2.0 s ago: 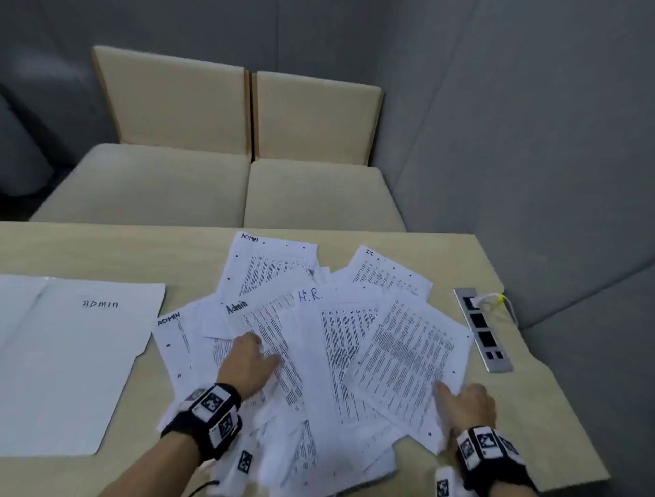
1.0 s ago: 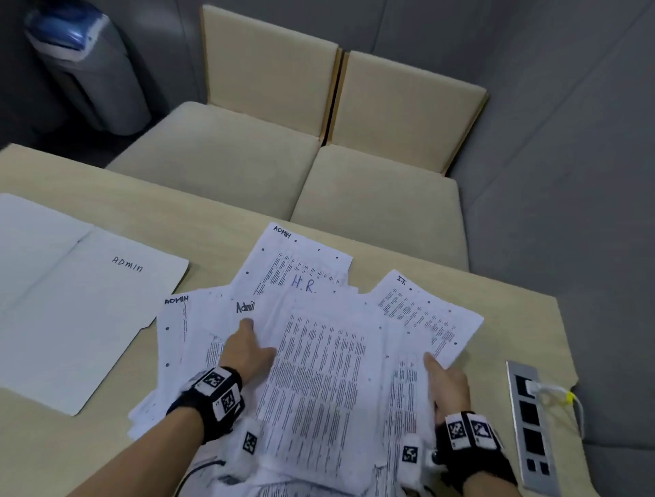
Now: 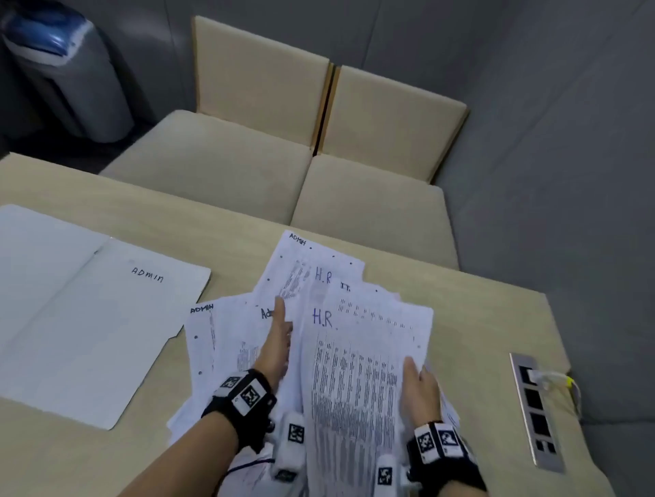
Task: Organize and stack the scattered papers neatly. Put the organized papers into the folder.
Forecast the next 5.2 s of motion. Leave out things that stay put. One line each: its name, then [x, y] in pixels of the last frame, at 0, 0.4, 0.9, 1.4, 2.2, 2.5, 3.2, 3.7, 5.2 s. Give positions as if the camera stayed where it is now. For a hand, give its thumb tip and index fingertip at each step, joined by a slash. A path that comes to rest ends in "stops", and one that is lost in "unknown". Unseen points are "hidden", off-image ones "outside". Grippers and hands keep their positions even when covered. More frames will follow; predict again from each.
paper stack with H.R. sheet on top: [358, 384] [360, 373] [345, 397] [341, 376] [343, 349] [340, 358] [319, 378] [348, 325] [258, 299]
left hand: [284, 301]/[311, 320] [342, 353]/[341, 336] [278, 350]/[273, 362] [322, 335]/[329, 326] [267, 331]/[266, 320] [279, 352]/[294, 334] [264, 337]/[254, 336] [306, 327]/[304, 310] [185, 328]/[194, 320]
right hand: [407, 358]/[399, 360] [396, 363]/[414, 360] [381, 384]/[381, 366] [384, 352]/[383, 340] [390, 332]/[383, 322] [364, 341]/[363, 339] [353, 345]/[355, 337] [373, 321]/[373, 301] [280, 319]/[285, 310]

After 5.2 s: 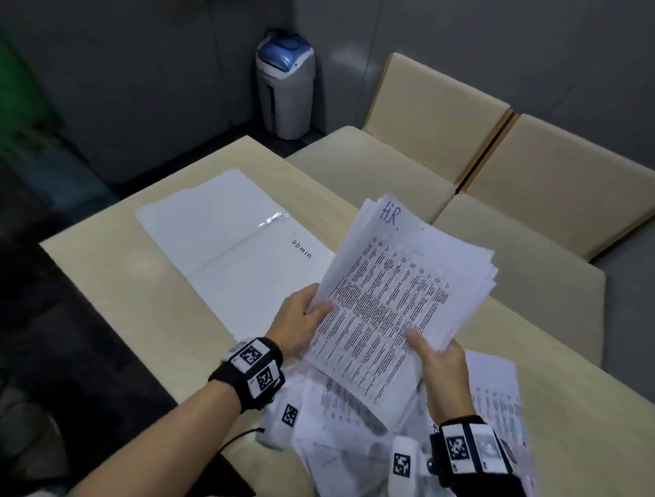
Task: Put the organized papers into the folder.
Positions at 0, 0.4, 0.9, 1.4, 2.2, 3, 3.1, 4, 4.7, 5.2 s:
paper stack with H.R. sheet on top: [394, 302] [273, 268] [259, 261] [255, 268] stops
paper stack of ADMIN and I.T. sheets: [353, 436] [353, 436] [353, 373] [417, 394] [449, 397] [422, 464] [420, 457] [387, 390] [417, 394] [461, 324]
printed sheet marked I.T.: [496, 405] [496, 405] [496, 405] [496, 405] [496, 405] [496, 405] [496, 405] [583, 392] hidden hidden
left hand: [334, 300]/[339, 296] [232, 246]/[230, 252] [305, 298]/[291, 301] [338, 372]/[323, 328] [389, 359]/[398, 349] [380, 409]/[367, 383] [377, 408]/[370, 392] [348, 342]/[344, 346] [402, 373]/[406, 353] [412, 305]/[409, 293]
right hand: [408, 327]/[412, 322] [373, 345]/[374, 344] [406, 381]/[426, 383] [479, 394]/[479, 395] [477, 430]/[470, 423] [447, 485]/[453, 469] [445, 478]/[444, 463] [595, 444]/[608, 438] [442, 409]/[483, 418] [482, 361]/[489, 343]

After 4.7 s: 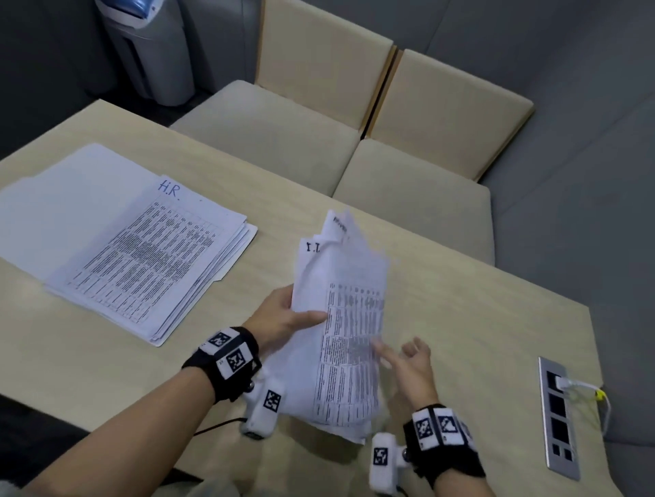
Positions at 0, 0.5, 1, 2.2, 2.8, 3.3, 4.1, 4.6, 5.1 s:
paper stack of ADMIN and I.T. sheets: [336, 333] [357, 255] [318, 325] [375, 256] [350, 263] [240, 255] [171, 255] [159, 154] [145, 170]
left hand: [326, 318]/[327, 299] [317, 249]/[313, 238] [271, 298]/[244, 283] [319, 253]/[306, 227] [315, 258]/[293, 243] [143, 227]/[136, 227] [116, 232]/[116, 228] [72, 163]/[96, 148] [89, 164]/[84, 143]
right hand: [370, 338]/[409, 334] [392, 285]/[397, 267] [342, 321]/[373, 326] [394, 271]/[405, 246] [354, 292]/[360, 282] [262, 264]/[269, 254] [189, 253]/[221, 272] [163, 187]/[199, 190] [158, 206]/[164, 193]

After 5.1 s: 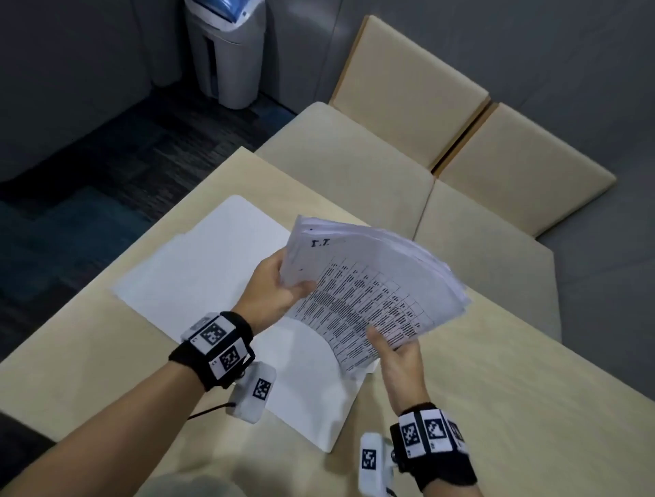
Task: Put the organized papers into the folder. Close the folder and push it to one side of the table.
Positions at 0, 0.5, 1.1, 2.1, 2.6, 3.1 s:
white folder labelled ADMIN: [230, 297] [242, 282] [263, 327] [355, 351] [275, 277] [241, 252]
paper stack of ADMIN and I.T. sheets: [368, 292] [325, 348] [333, 358] hidden hidden hidden
left hand: [316, 282]/[314, 258] [210, 272]/[190, 245] [215, 259]/[236, 301] [315, 361]/[321, 334] [205, 302]/[203, 289] [175, 267]/[150, 263]
right hand: [369, 326]/[374, 312] [353, 365]/[355, 350] [378, 373]/[384, 378] [388, 389]/[386, 375] [338, 339]/[348, 319] [438, 462]/[436, 455]

